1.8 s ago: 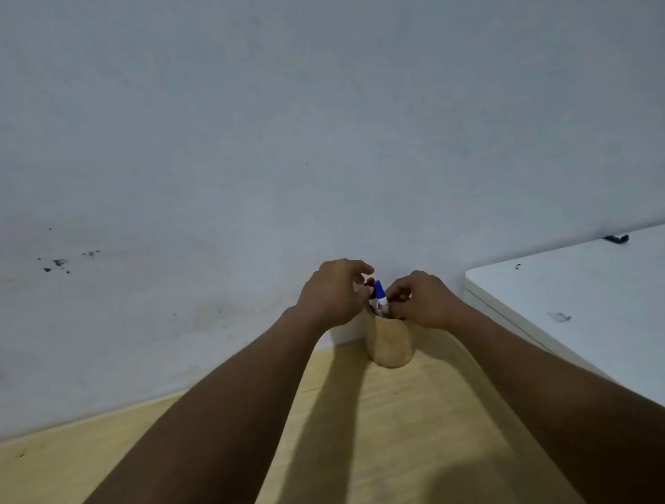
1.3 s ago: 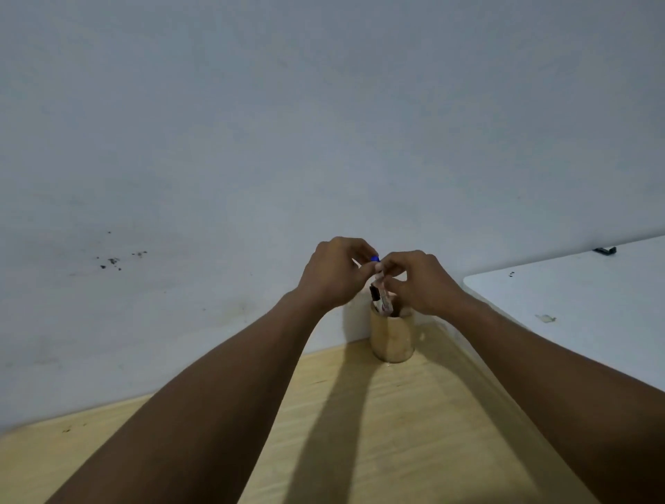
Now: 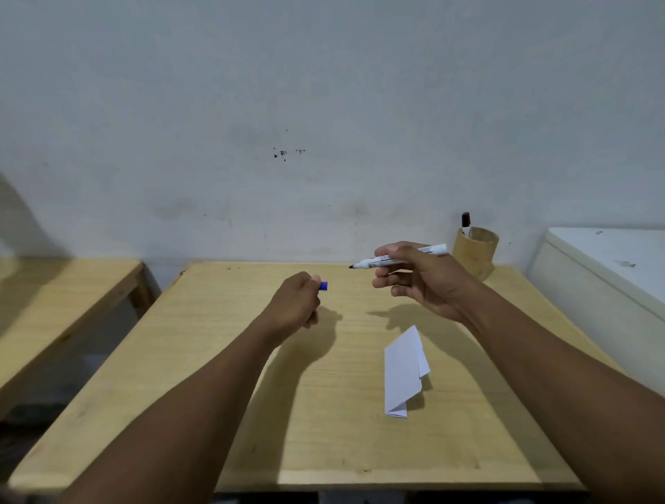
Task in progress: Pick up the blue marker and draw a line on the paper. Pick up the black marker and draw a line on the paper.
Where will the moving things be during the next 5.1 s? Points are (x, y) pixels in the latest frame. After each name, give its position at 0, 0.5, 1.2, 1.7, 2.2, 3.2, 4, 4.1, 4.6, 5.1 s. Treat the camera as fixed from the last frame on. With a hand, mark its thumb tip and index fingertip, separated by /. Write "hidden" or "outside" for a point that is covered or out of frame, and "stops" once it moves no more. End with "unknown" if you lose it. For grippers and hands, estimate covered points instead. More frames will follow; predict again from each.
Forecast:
blue whiteboard marker: (400, 257) (424, 283) (433, 311) (429, 325) (432, 328) (434, 269) (429, 252) (429, 261) (495, 215) (493, 223)
blue marker cap: (322, 286) (330, 330) (330, 336) (330, 336) (330, 336) (371, 266) (388, 240) (392, 241) (492, 180) (506, 202)
folded white paper: (403, 371) (403, 371) (413, 386) (414, 387) (414, 386) (394, 375) stops
left hand: (315, 276)/(316, 297) (335, 332)/(323, 330) (401, 395)/(399, 380) (408, 395)/(398, 379) (406, 394)/(396, 382) (369, 258)/(364, 261) (386, 237)/(384, 237) (391, 236)/(387, 236) (440, 207)/(434, 212) (475, 223)/(474, 217)
right hand: (386, 250)/(376, 255) (397, 288)/(397, 290) (400, 315)/(401, 320) (398, 332)/(404, 342) (399, 335)/(404, 343) (416, 263)/(414, 269) (467, 221)/(409, 246) (472, 217)/(412, 253) (486, 221)/(492, 216) (488, 232)/(492, 231)

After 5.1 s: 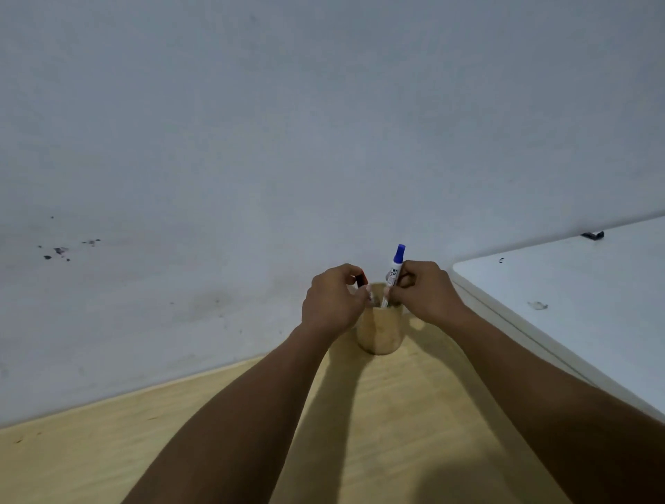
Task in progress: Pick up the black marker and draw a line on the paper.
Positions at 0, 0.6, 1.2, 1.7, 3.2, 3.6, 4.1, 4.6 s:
blue whiteboard marker: (392, 279) (365, 296) stops
black whiteboard marker: (367, 293) (352, 271) (192, 309) (219, 431) outside outside outside (337, 462)
blue marker cap: (399, 254) hidden hidden (358, 285) stops
black marker cap: (362, 281) (334, 243) (133, 319) (128, 469) outside stops
left hand: (370, 286)/(369, 278) (341, 239)/(338, 239) (127, 299)/(143, 323) (118, 448)/(131, 475) outside outside outside outside
right hand: (389, 292)/(393, 288) (374, 285)/(376, 269) (238, 288)/(233, 289) (169, 444)/(161, 448) outside outside outside (293, 445)/(294, 456)

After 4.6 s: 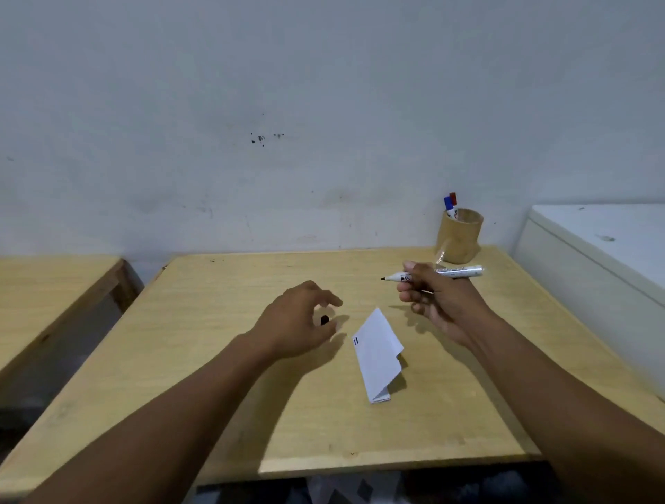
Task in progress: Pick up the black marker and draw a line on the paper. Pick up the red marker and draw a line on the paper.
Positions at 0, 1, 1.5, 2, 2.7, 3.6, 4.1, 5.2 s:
black whiteboard marker: (433, 274) (442, 222) (428, 226) (429, 243) (486, 183) (466, 205) hidden hidden
red whiteboard marker: (455, 206) (455, 206) (455, 206) (455, 206) (455, 206) (452, 165) (359, 179) (386, 262)
black marker cap: (324, 320) (389, 214) (388, 219) (398, 219) (493, 161) (464, 197) hidden hidden
red marker cap: (453, 198) (453, 198) (453, 198) (453, 198) (453, 198) (439, 140) (328, 165) (316, 323)
left hand: (340, 322)/(340, 307) (383, 211)/(384, 212) (384, 215)/(385, 215) (395, 214)/(397, 212) (449, 187)/(443, 180) (440, 133)/(436, 129) (326, 154)/(328, 165) (321, 330)/(322, 332)
right hand: (405, 264)/(404, 272) (439, 219)/(432, 222) (422, 221)/(419, 225) (425, 247)/(423, 251) (475, 194)/(477, 194) (467, 184)/(467, 175) (381, 187)/(377, 185) (375, 258)/(384, 263)

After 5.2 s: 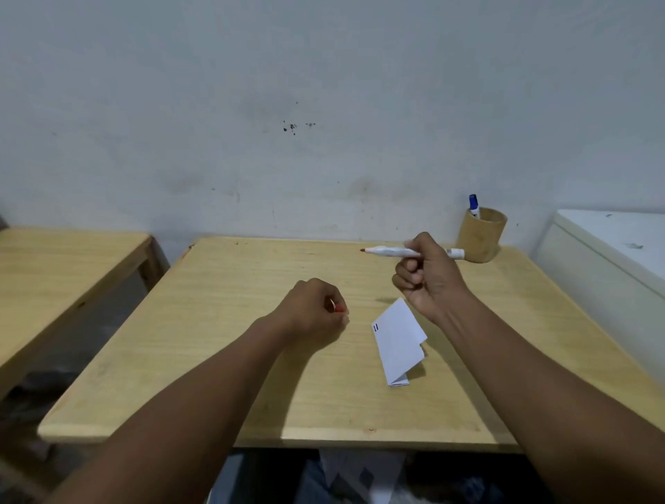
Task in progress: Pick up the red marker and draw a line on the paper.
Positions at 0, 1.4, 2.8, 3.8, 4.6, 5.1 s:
red whiteboard marker: (412, 253) (412, 299) (416, 307) (431, 245) (461, 212) (463, 230)
red marker cap: (338, 309) hidden hidden (345, 291) (418, 210) (433, 204)
folded white paper: (398, 341) (392, 352) (393, 353) (379, 340) stops
left hand: (343, 315)/(343, 318) (379, 348)/(371, 345) (379, 349)/(367, 342) (346, 299)/(344, 298) (415, 208)/(417, 214) (433, 199)/(431, 206)
right hand: (401, 248)/(410, 254) (383, 296)/(384, 298) (391, 313)/(397, 318) (418, 245)/(414, 249) (445, 211)/(441, 216) (455, 226)/(446, 233)

